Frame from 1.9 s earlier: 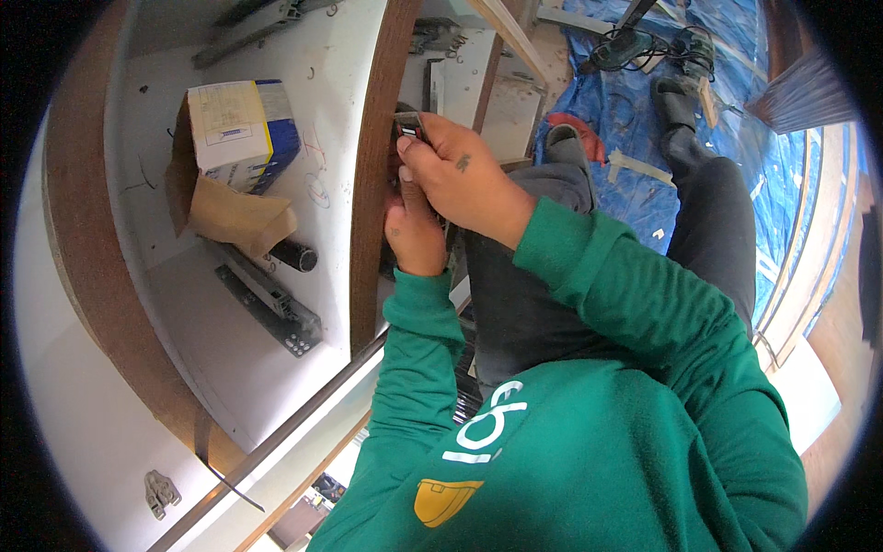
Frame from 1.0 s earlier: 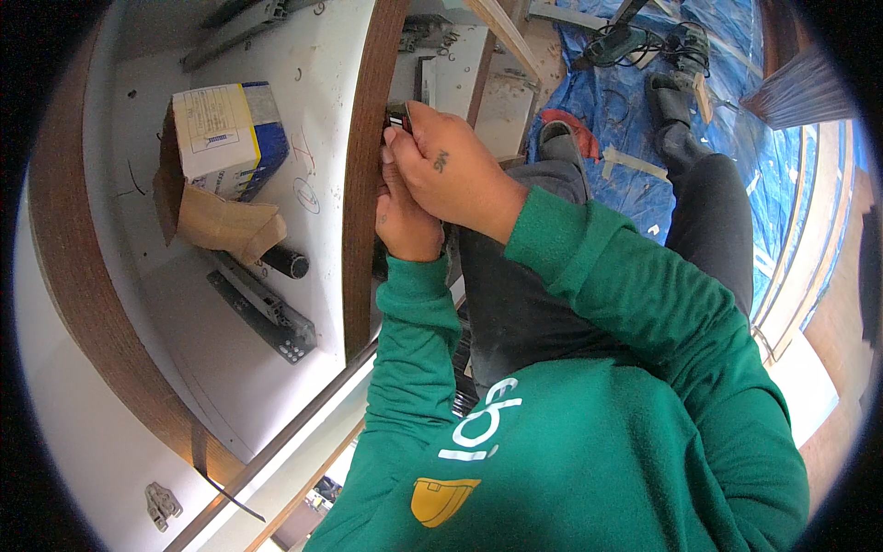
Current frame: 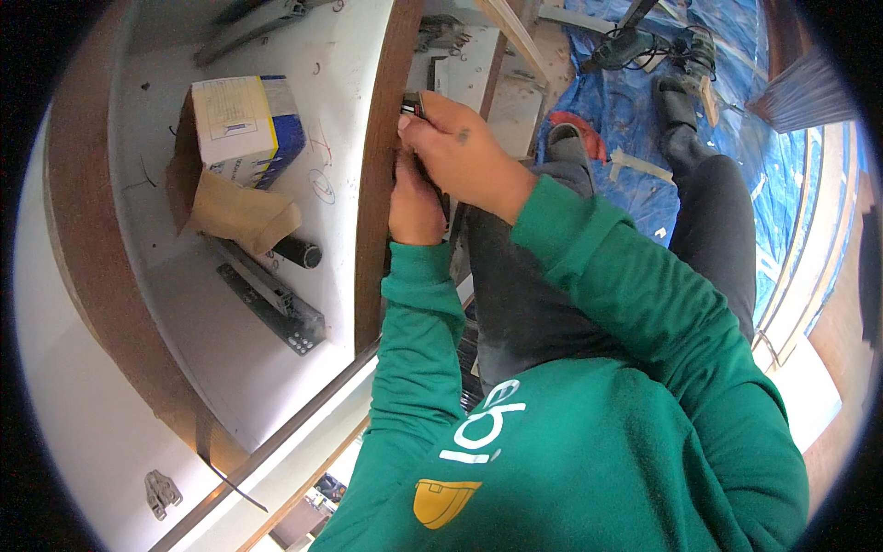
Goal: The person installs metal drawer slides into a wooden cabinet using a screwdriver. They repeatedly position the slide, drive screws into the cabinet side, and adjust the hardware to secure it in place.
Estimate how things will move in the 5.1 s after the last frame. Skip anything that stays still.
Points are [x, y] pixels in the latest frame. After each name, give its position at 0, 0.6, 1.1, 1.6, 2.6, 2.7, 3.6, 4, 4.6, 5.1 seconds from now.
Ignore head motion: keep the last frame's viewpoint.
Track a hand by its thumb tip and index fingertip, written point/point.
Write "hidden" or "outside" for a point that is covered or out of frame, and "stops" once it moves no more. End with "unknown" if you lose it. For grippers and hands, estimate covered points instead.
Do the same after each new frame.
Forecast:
flat dark metal blade with MaxSell label: [413, 115] [421, 158] [416, 152] [411, 146] [408, 140] [409, 140] [409, 141] [408, 112] [406, 135] [408, 127]
left hand: [416, 150]/[401, 130] [396, 154]/[405, 141] [402, 154]/[397, 142] [398, 127]/[408, 132] [395, 167]/[421, 145] [396, 170]/[421, 145] [391, 165]/[415, 137] [401, 147]/[415, 124] [395, 153]/[413, 128] [399, 148]/[422, 125]
right hand: [406, 121]/[401, 123] [419, 126]/[390, 141] [417, 111]/[380, 136] [415, 99]/[376, 118] [419, 100]/[384, 129] [420, 98]/[383, 125] [417, 104]/[396, 143] [423, 80]/[399, 121] [418, 94]/[394, 132] [420, 93]/[394, 135]

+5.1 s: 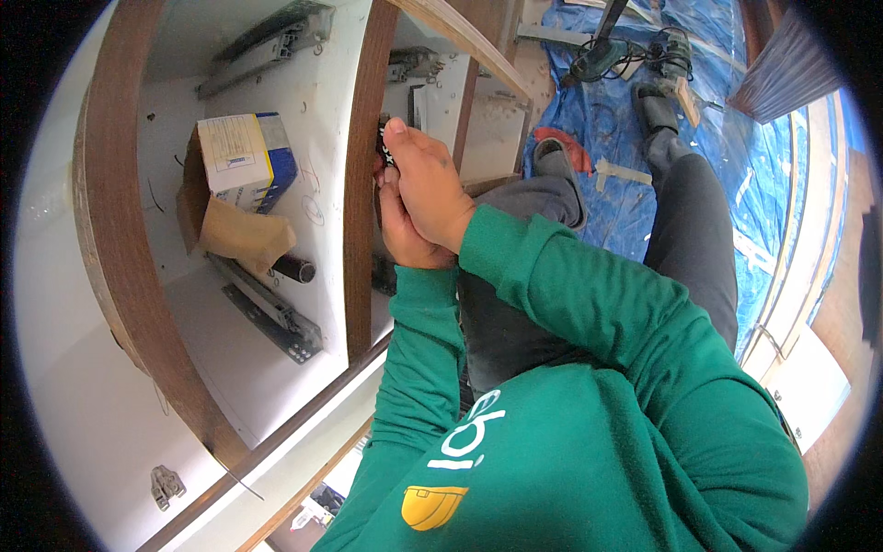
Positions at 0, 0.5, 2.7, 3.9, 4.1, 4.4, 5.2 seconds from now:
flat dark metal blade with MaxSell label: [388, 155] [388, 156] [578, 156] [587, 131] [588, 133] [589, 133] [582, 141]
left hand: [382, 174]/[402, 152] [382, 172]/[404, 150] [389, 136]/[379, 108] [466, 95]/[438, 80] [462, 82]/[438, 65] [486, 88]/[472, 67] [520, 191]/[507, 178]
right hand: [395, 123]/[376, 162] [394, 120]/[374, 154] [584, 111]/[567, 125] [591, 90]/[576, 103] [590, 91]/[576, 105] stops

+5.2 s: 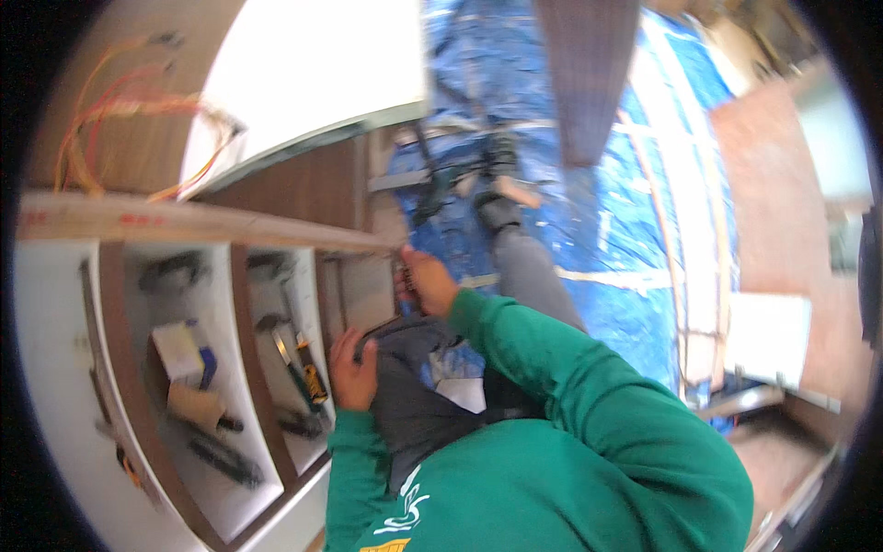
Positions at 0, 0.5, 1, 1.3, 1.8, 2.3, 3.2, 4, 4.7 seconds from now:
flat dark metal blade with MaxSell label: [410, 286] [535, 306] [546, 320] [565, 324] [565, 317] [563, 315] [560, 314] [560, 316] [454, 370]
left hand: [369, 343]/[361, 335] [399, 374]/[388, 356] [361, 394]/[360, 380] [295, 356]/[302, 343] [280, 313]/[259, 295] [281, 294]/[264, 274] [271, 275]/[260, 254] [279, 347]/[282, 328] [365, 402]/[366, 392]
right hand: [404, 249]/[398, 262] [539, 279]/[517, 285] [540, 316]/[536, 303] [555, 315]/[554, 302] [554, 309]/[554, 299] [553, 309]/[554, 299] [550, 307]/[550, 297] [555, 310]/[548, 292] [443, 349]/[426, 345]

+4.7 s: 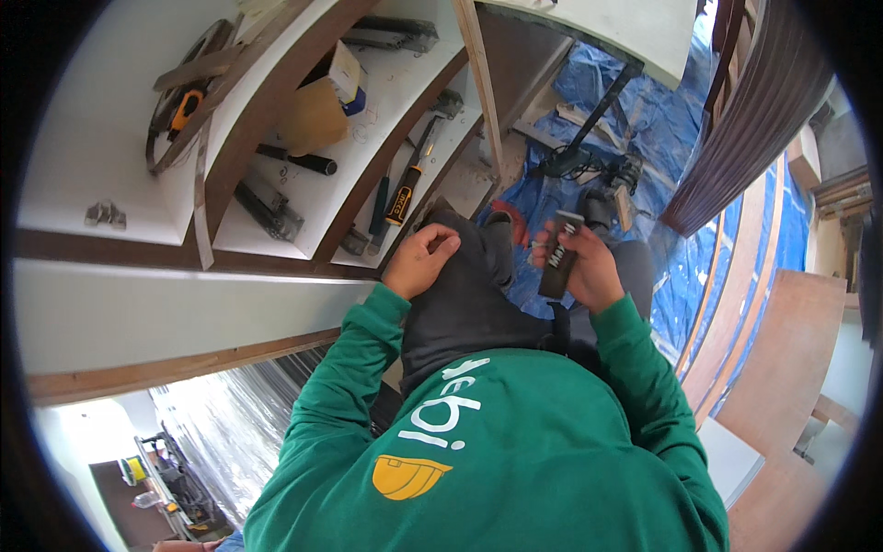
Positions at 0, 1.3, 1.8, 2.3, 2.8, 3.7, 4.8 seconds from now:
flat dark metal blade with MaxSell label: [559, 257] [454, 132] [437, 139] [431, 135] [424, 134] stops
left hand: [454, 240]/[454, 236] [426, 144]/[422, 134] [412, 169]/[413, 163] [447, 221]/[443, 207] [456, 234]/[451, 220] [414, 158]/[410, 145] [421, 138]/[423, 137]
right hand: [567, 232]/[552, 224] [458, 109]/[440, 118] [445, 113]/[422, 132] [438, 111]/[419, 132] [432, 108]/[414, 127] [442, 105]/[419, 127] [441, 109]/[417, 133]

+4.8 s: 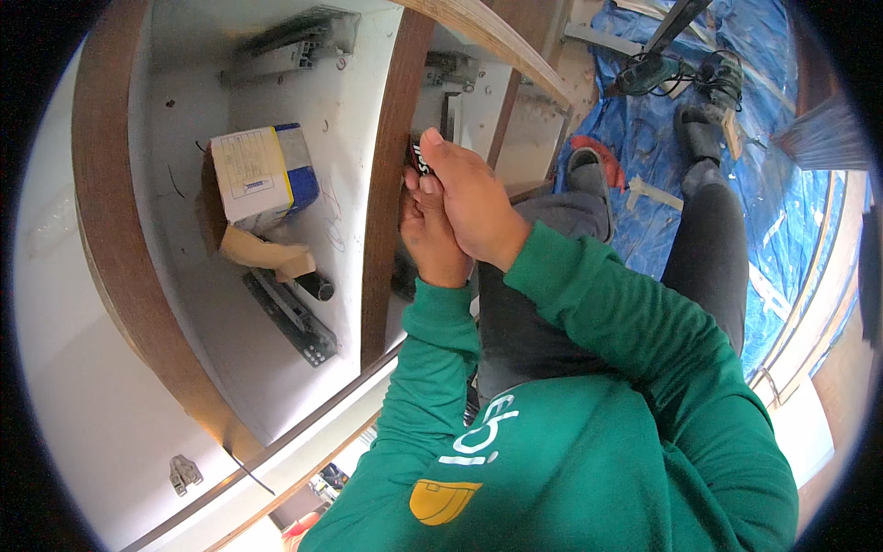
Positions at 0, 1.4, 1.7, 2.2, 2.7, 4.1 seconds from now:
flat dark metal blade with MaxSell label: [424, 164] [426, 149] [427, 145] [430, 154] [427, 130] [420, 171]
left hand: [426, 175]/[432, 161] [422, 168]/[433, 153] [424, 169]/[439, 151] [415, 164]/[431, 146] [427, 150]/[437, 139] [427, 188]/[440, 171]
right hand: [431, 127]/[415, 175] [434, 116]/[421, 163] [439, 111]/[428, 161] [438, 109]/[419, 157] [433, 100]/[420, 142] [428, 146]/[405, 174]

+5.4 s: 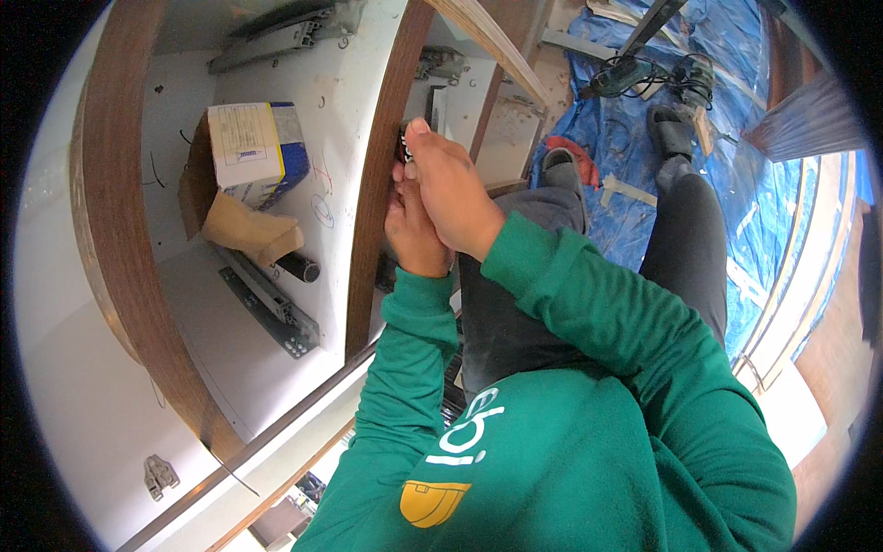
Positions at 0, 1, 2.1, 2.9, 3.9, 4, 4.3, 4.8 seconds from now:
flat dark metal blade with MaxSell label: [408, 152] [411, 143] [420, 130] [425, 123] [428, 109] [429, 110] [424, 98] [452, 80]
left hand: [421, 175]/[413, 157] [399, 162]/[417, 153] [442, 159]/[414, 134] [413, 136]/[424, 125] [420, 130]/[433, 119] [423, 129]/[434, 119] [417, 115]/[428, 110] [444, 90]/[449, 83]
right hand: [412, 122]/[396, 156] [414, 110]/[391, 139] [424, 95]/[409, 134] [432, 85]/[412, 123] [433, 77]/[418, 111] [431, 77]/[418, 110] [431, 68]/[413, 98] [469, 41]/[439, 60]

